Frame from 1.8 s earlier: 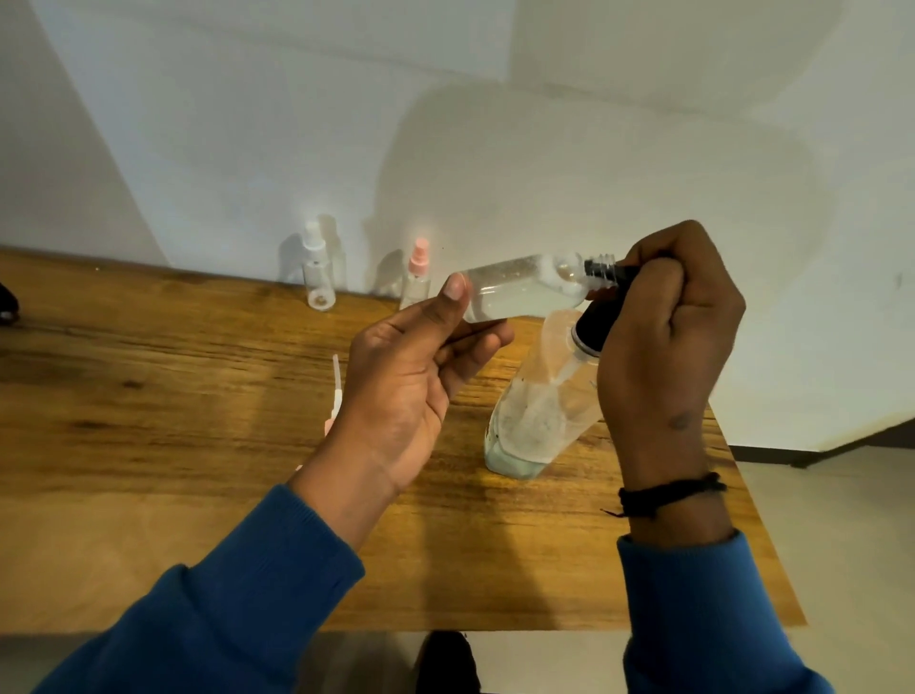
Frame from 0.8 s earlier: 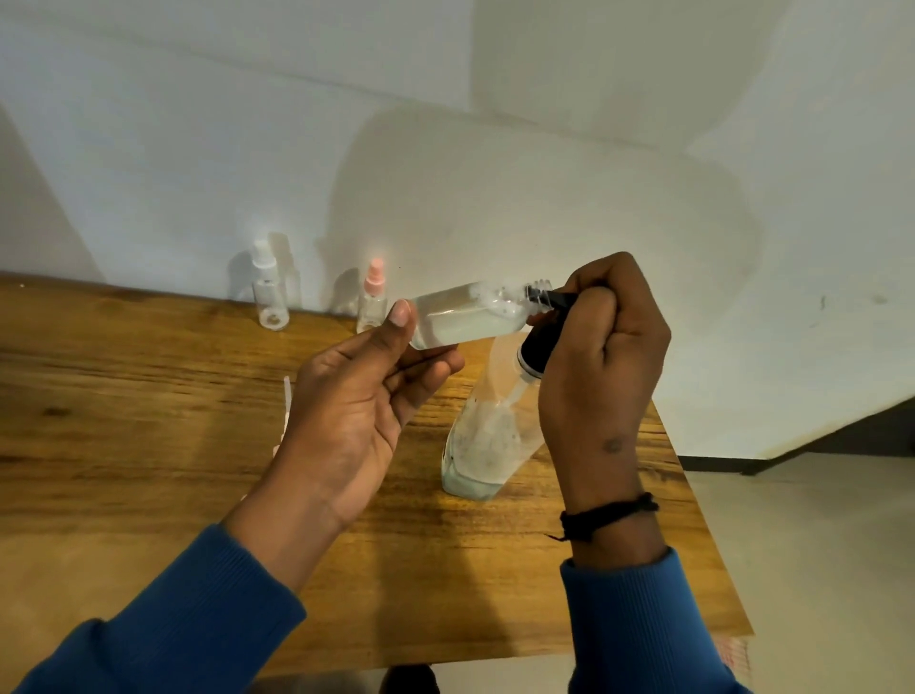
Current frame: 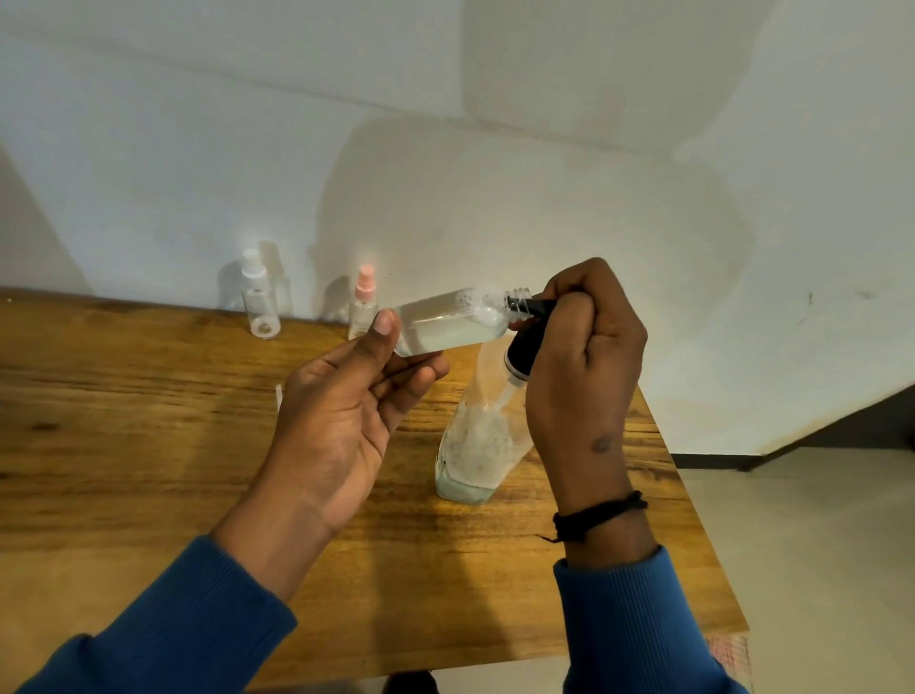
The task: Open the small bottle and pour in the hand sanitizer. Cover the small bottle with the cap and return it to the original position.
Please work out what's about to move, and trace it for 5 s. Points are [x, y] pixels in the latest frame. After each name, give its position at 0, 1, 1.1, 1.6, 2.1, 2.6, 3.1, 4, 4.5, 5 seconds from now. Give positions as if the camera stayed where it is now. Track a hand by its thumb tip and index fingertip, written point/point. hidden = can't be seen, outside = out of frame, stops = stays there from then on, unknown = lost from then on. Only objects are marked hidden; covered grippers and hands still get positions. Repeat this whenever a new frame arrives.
small clear pump bottle: [455, 321] [456, 322] [459, 322] [457, 330] [425, 327] [414, 327] [361, 337] [343, 352] [279, 325] [278, 348]
pink pump cap with tube: [279, 401] [279, 401] [279, 401] [279, 401] [279, 401] [279, 401] [279, 401] [279, 401] [279, 401] [269, 489]
left hand: [388, 318]/[419, 323] [392, 323]/[422, 325] [396, 324]/[426, 326] [395, 330]/[432, 335] [387, 346]/[443, 358] [378, 350]/[437, 363] [349, 355]/[389, 381] [396, 363]/[363, 292] [321, 342]/[284, 302] [311, 366]/[281, 328]
right hand: [570, 300]/[542, 311] [570, 303]/[543, 312] [576, 298]/[548, 308] [587, 291]/[555, 299] [598, 291]/[558, 288] [584, 203]/[568, 241] [349, 254]/[389, 265] [334, 254]/[386, 275] [306, 397]/[308, 395] [248, 502]/[249, 470]

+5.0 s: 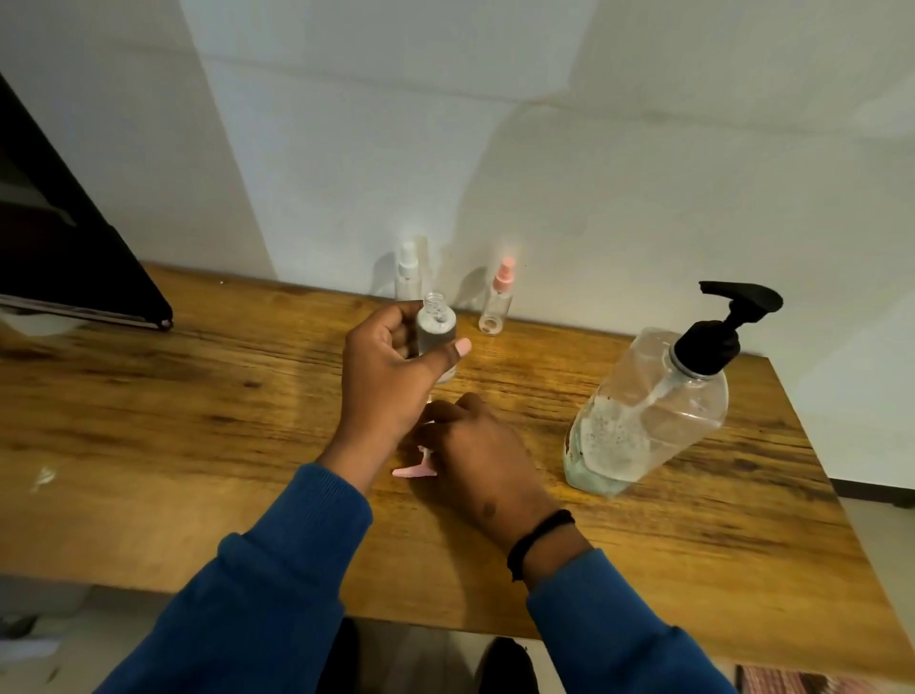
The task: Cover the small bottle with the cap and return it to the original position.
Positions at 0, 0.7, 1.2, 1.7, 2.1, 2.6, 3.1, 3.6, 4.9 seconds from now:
small clear pump bottle: [436, 332] [402, 301] outside hidden hidden hidden hidden hidden hidden
pink pump cap with tube: [425, 455] [485, 358] outside hidden hidden hidden hidden hidden hidden
left hand: [464, 350]/[439, 314] [431, 310]/[407, 270] [643, 36]/outside unknown
right hand: [404, 465]/[402, 437] [481, 380]/[486, 350] outside unknown

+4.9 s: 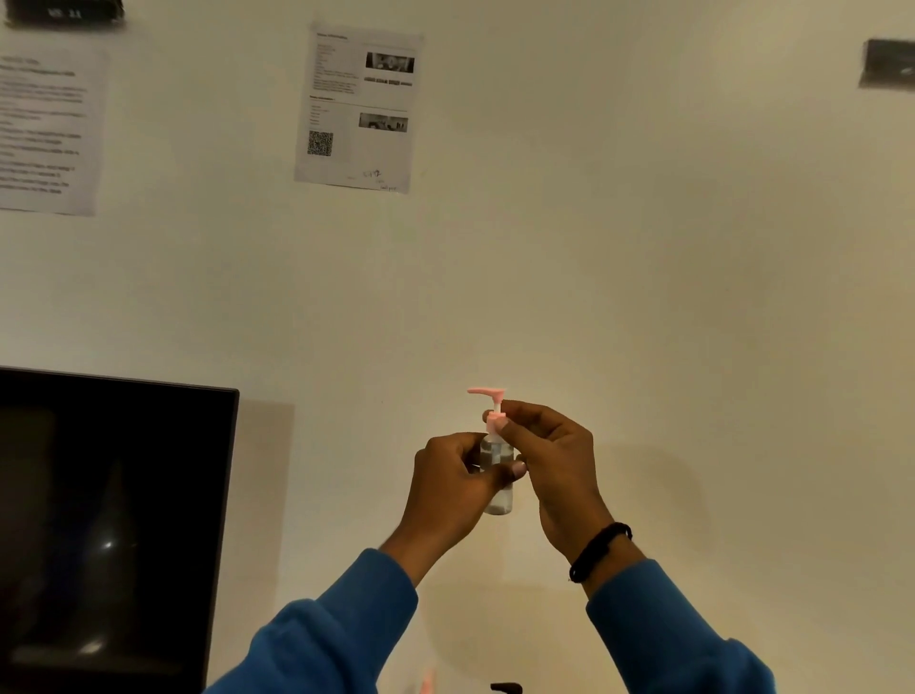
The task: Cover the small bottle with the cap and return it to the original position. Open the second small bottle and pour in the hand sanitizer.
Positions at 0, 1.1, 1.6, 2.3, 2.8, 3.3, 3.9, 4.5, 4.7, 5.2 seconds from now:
small clear pump bottle: [497, 471] [491, 478] [502, 505] [499, 599] [486, 688] outside stops
pink pump cap with tube: [496, 418] [495, 429] [505, 461] [502, 568] [488, 660] [485, 690] stops
small clear spray bottle: outside outside outside outside outside outside outside outside outside [447, 602]
pink spray cap with tube: [429, 683] [429, 683] [429, 683] [429, 683] [429, 683] [429, 683] [429, 683] [427, 687] [429, 679] [451, 575]
left hand: [518, 456]/[505, 446] [511, 462]/[501, 464] [522, 493]/[507, 488] [507, 595]/[498, 580] [492, 688]/[489, 666] outside/[485, 691] outside/[446, 687] outside/[422, 689] outside/[427, 686] [465, 596]/[450, 587]
right hand: [499, 413]/[500, 402] [489, 430]/[491, 418] [489, 464]/[498, 460] [493, 577]/[497, 566] [481, 672]/[484, 658] outside/[482, 686] [484, 676]/[499, 661] [450, 677]/[447, 665] [446, 671]/[444, 662] [454, 587]/[456, 576]

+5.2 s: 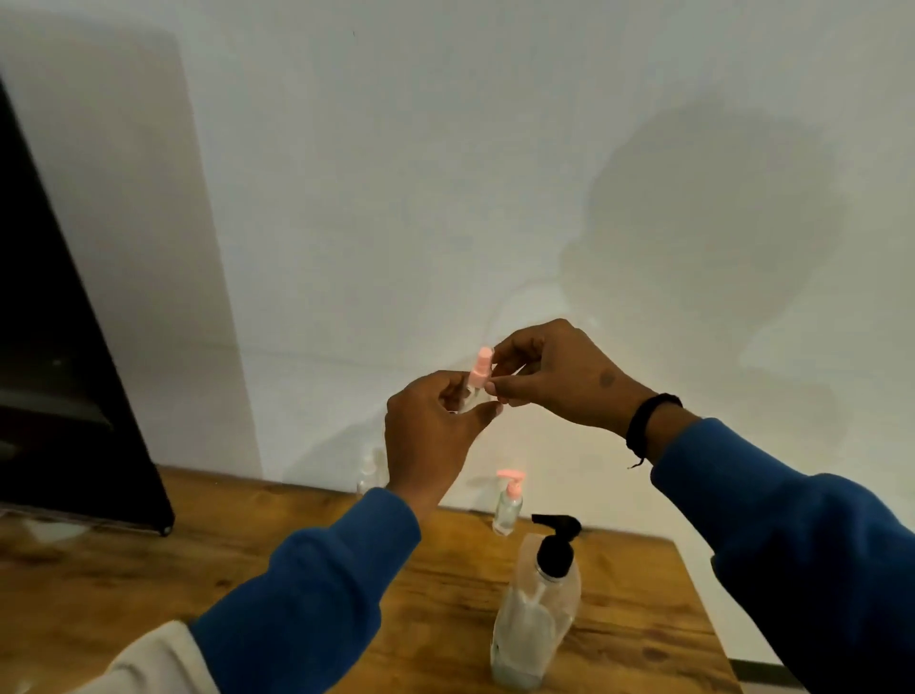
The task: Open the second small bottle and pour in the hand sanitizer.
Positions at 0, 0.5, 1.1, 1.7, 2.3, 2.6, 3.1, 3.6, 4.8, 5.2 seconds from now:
small clear spray bottle: [473, 402] [661, 178] hidden hidden hidden hidden hidden hidden hidden hidden
pink spray cap with tube: [482, 366] outside hidden hidden hidden hidden hidden hidden hidden hidden
left hand: [502, 397]/[479, 382] [749, 115]/[626, 163] unknown
right hand: [486, 386]/[489, 369] outside/[717, 27] unknown

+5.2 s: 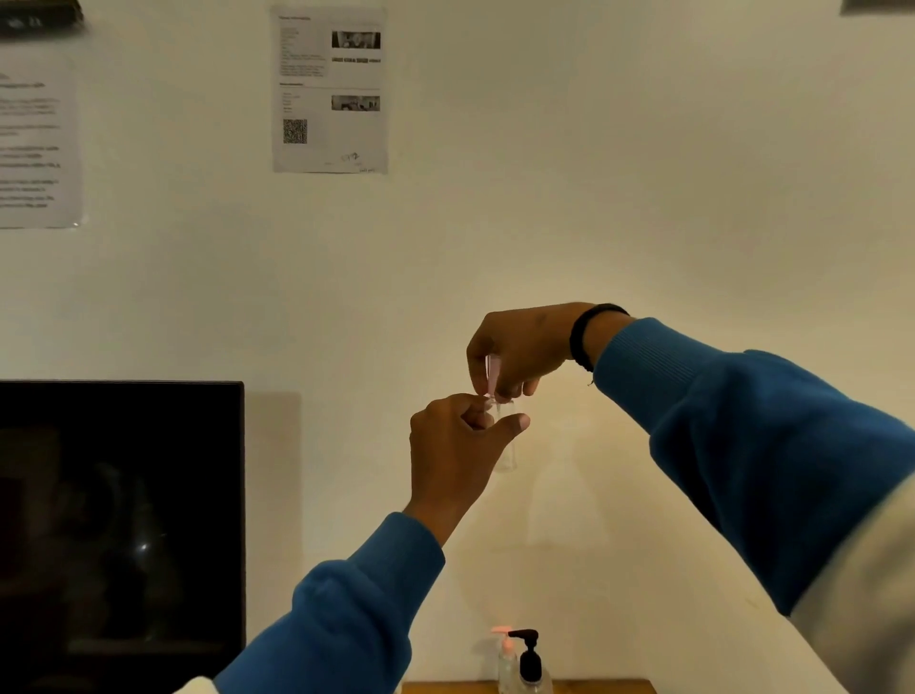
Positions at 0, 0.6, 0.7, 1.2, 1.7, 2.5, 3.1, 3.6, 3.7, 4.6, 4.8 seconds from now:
small clear spray bottle: [503, 435] [504, 439] [504, 437] [502, 440] [500, 443] [487, 442] [473, 433] [449, 490] [436, 522] outside outside
pink spray cap with tube: [493, 373] [498, 389] [500, 387] [493, 376] [491, 379] [494, 344] [542, 293] [518, 434] [505, 475] outside outside
left hand: [525, 408]/[492, 434] [523, 412]/[487, 439] [524, 412]/[486, 438] [524, 414]/[492, 436] [521, 417]/[487, 440] [511, 423]/[480, 441] [495, 419]/[466, 423] [470, 487]/[448, 473] [456, 519]/[436, 501] outside outside
right hand: [492, 393]/[482, 386] [473, 384]/[488, 377] [479, 387]/[492, 382] [487, 397]/[491, 390] [488, 394]/[475, 379] [478, 360]/[479, 342] [516, 299]/[530, 288] [509, 432]/[528, 433] [496, 473]/[512, 478] outside outside

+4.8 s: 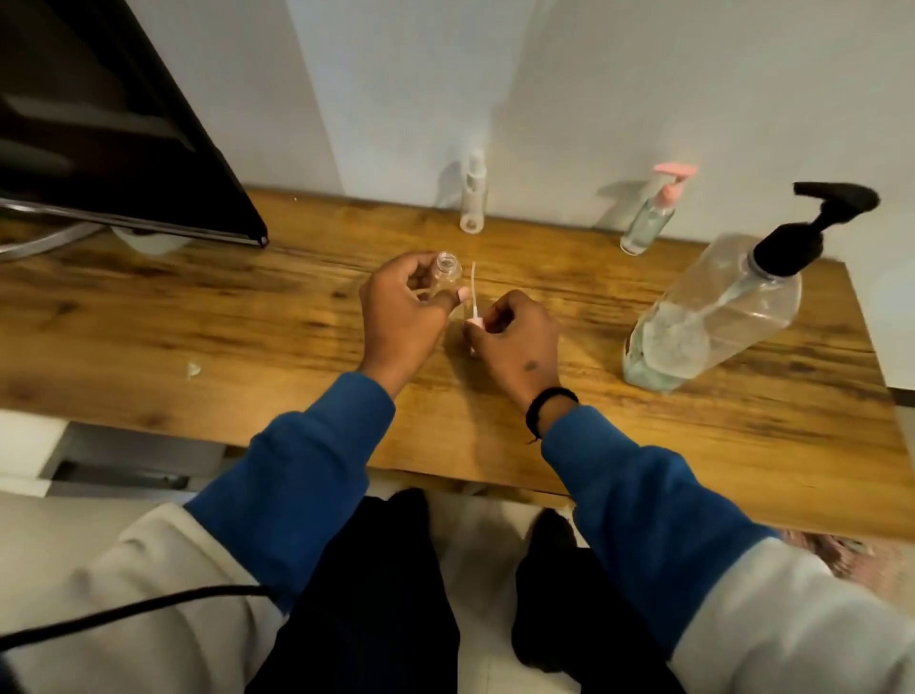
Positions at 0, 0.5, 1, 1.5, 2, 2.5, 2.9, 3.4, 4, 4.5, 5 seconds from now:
small clear spray bottle: [445, 279] [444, 263] [602, 101] [795, 186] [675, 238] [707, 237] [718, 226] [727, 213] [730, 208] [739, 204] [725, 205]
left hand: [470, 288]/[451, 259] [469, 273]/[447, 240] [641, 126]/[619, 42] [831, 210]/[820, 113] [688, 267]/[678, 184] [743, 257]/[712, 178] [719, 273]/[687, 205] [706, 257]/[682, 195] [695, 255]/[670, 190] [696, 238]/[676, 178] [689, 225]/[662, 178]
right hand: [470, 323]/[488, 325] [472, 309]/[490, 315] [642, 133]/[655, 153] outside [860, 203]/[871, 199] [831, 197]/[842, 196] [857, 174]/[848, 188] [868, 142]/[904, 98] [857, 183]/[822, 163] [859, 176]/[826, 144] [837, 185]/[794, 189]

